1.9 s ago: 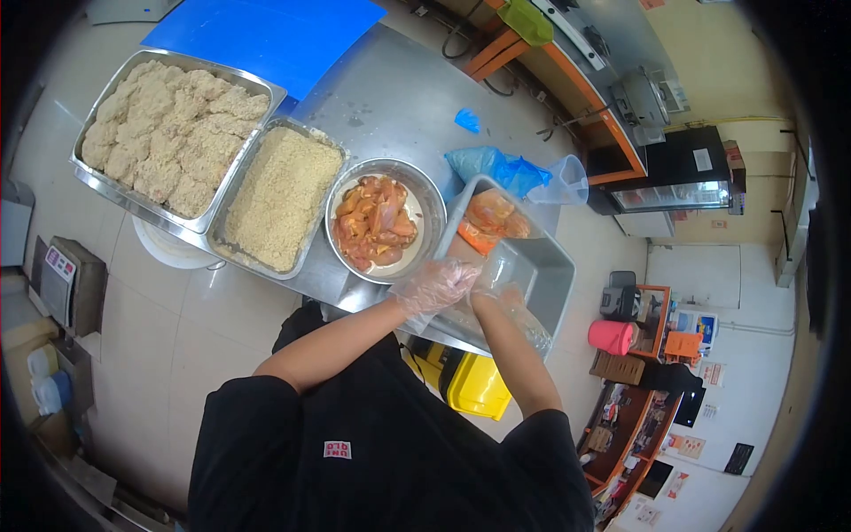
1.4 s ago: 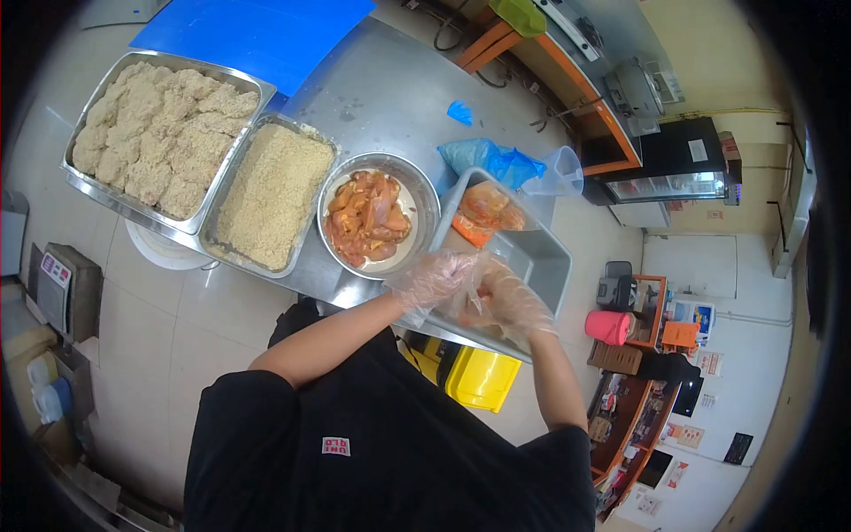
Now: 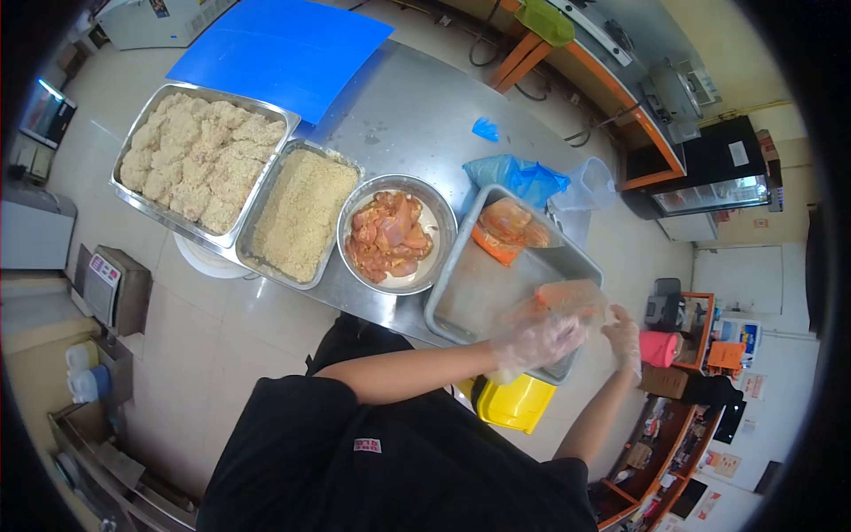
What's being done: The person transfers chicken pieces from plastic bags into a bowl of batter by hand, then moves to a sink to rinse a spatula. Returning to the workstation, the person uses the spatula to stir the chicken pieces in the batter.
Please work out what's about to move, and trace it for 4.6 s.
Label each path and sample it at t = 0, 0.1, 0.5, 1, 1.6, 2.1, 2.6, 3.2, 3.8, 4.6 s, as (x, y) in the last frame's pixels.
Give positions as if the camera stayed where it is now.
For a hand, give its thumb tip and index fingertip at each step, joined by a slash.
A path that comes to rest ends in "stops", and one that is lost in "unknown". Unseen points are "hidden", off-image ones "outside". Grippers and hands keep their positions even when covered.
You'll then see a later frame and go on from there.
left hand: (561, 343)/(576, 330) (539, 348)/(539, 343) (258, 258)/(271, 268) (278, 236)/(282, 249) (281, 241)/(282, 249) (298, 219)/(303, 229) (138, 285)/(160, 282) (152, 477)/(156, 461) (159, 507)/(159, 501) (130, 489)/(133, 488)
right hand: (606, 322)/(611, 309) (618, 318)/(626, 299) (378, 261)/(368, 222) (365, 245)/(377, 207) (380, 247)/(387, 232) (431, 216)/(440, 203) (420, 230)/(422, 216) (26, 305)/(26, 300) unknown

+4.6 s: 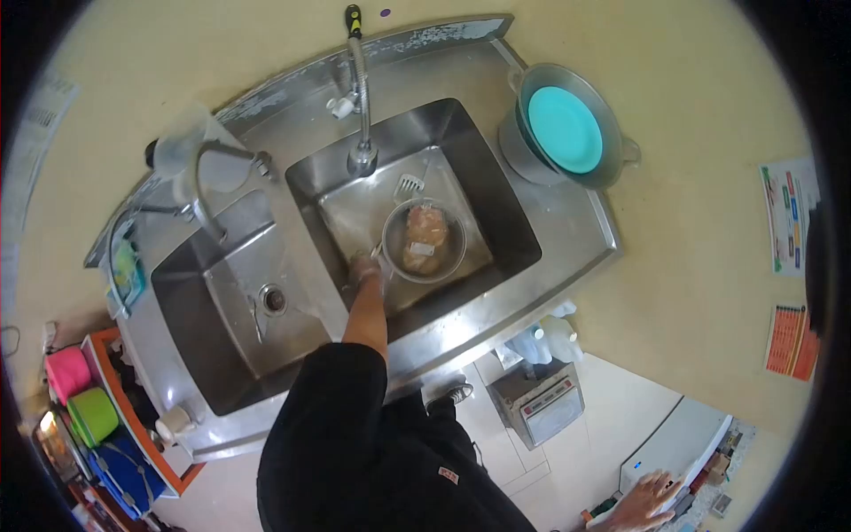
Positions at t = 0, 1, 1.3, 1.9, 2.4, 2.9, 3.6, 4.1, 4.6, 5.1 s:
slotted metal spatula: (396, 210) (395, 244) (414, 273) (412, 298) (402, 274) (399, 270) (388, 218) (478, 282) (487, 320) (491, 377)
left hand: (370, 259)/(367, 260) (383, 281)/(389, 302) (405, 320)/(412, 333) (318, 193)/(315, 194) (330, 97)/(330, 104) (330, 110)/(323, 107) (327, 102)/(322, 104) (340, 108)/(335, 106) (290, 263)/(296, 251) (467, 383)/(467, 377)
right hand: (672, 520)/(681, 479) (593, 364)/(576, 342) (442, 298)/(424, 308) (416, 313)/(412, 324) (413, 303)/(409, 309) (410, 300)/(407, 309) (429, 249)/(430, 238) (505, 324)/(509, 324) (505, 353)/(507, 349) (496, 421)/(484, 420)

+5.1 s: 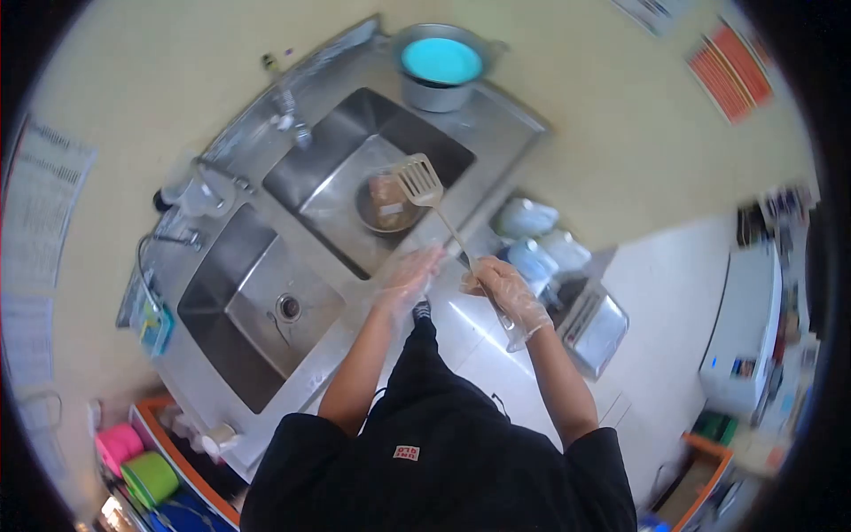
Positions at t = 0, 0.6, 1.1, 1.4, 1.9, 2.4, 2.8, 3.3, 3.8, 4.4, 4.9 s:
slotted metal spatula: (455, 237) (606, 514) outside outside outside outside outside outside outside outside outside
left hand: (433, 246)/(441, 254) (611, 512)/(605, 515) outside outside outside outside stops
right hand: (475, 269)/(469, 278) outside outside unknown

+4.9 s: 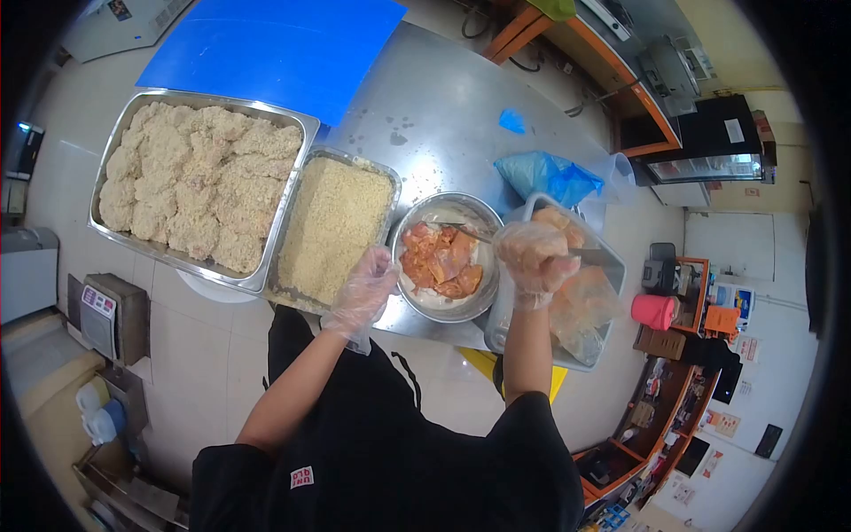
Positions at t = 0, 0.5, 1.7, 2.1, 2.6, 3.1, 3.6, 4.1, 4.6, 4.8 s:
slotted metal spatula: (481, 238) (495, 327) (475, 277) (473, 282) (469, 291) (493, 338) (443, 284) (493, 271) (514, 215) (508, 228)
heap of raw chicken pieces: (440, 259) (435, 278) (447, 242) (438, 256) (432, 263) (430, 262) (437, 245) (444, 248) (439, 248) (435, 256)
left hand: (396, 271)/(393, 262) (393, 276)/(389, 268) (397, 270)/(394, 254) (396, 268)/(392, 250) (397, 266)/(393, 250) (396, 267)/(394, 252) (400, 273)/(395, 252) (396, 263)/(393, 244) stops
right hand: (582, 271)/(540, 272) (573, 431)/(533, 387) (561, 292)/(520, 294) (572, 359)/(535, 305) (514, 385)/(501, 344) (573, 480)/(530, 431) (508, 300)/(483, 304) (611, 336)/(554, 317) (605, 216)/(564, 227) (609, 224)/(565, 235)

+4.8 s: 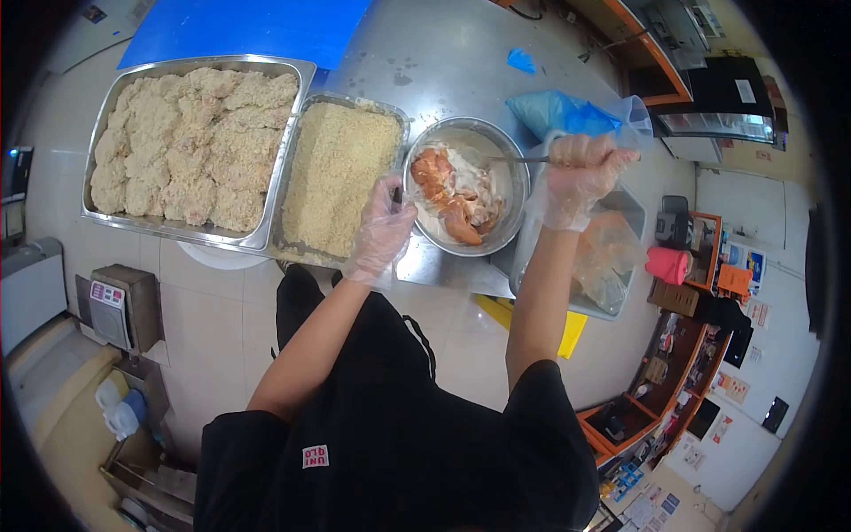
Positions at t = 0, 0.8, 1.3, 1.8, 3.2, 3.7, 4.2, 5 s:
slotted metal spatula: (532, 160) (505, 264) (460, 238) (502, 200) (532, 257) (503, 204) (543, 198) (516, 200)
heap of raw chicken pieces: (452, 194) (446, 218) (450, 194) (456, 195) (443, 198) (460, 182) (455, 185) (452, 202)
right hand: (640, 156)/(593, 167) (633, 424)/(580, 368) (520, 276)/(496, 273) (617, 209)/(567, 217) (651, 401)/(602, 357) (595, 215)/(553, 223) (664, 321)/(609, 274) (639, 231)/(583, 230)

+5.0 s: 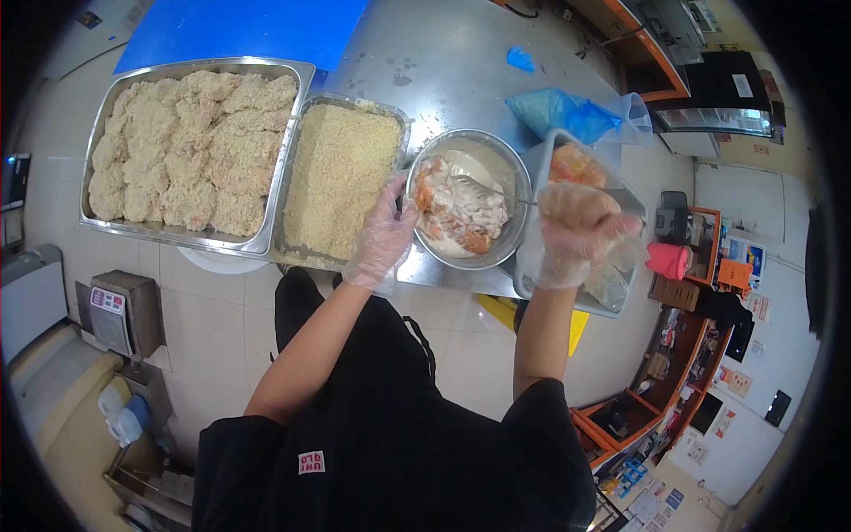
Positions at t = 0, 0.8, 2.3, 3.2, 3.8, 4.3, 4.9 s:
slotted metal spatula: (521, 201) (481, 251) (515, 225) (490, 237) (560, 218) (510, 264) (530, 148)
heap of raw chicken pieces: (457, 203) (460, 192) (461, 208) (458, 189) stops
left hand: (413, 206)/(406, 182) (413, 209)/(405, 174) (415, 203)/(408, 170) (419, 205)/(413, 170) (417, 193)/(405, 162) stops
right hand: (644, 230)/(588, 230) (585, 287)/(535, 280) (657, 295)/(597, 272) (577, 259)/(540, 255) (672, 308)/(621, 278) (632, 357)/(576, 325) (642, 191)/(591, 182)

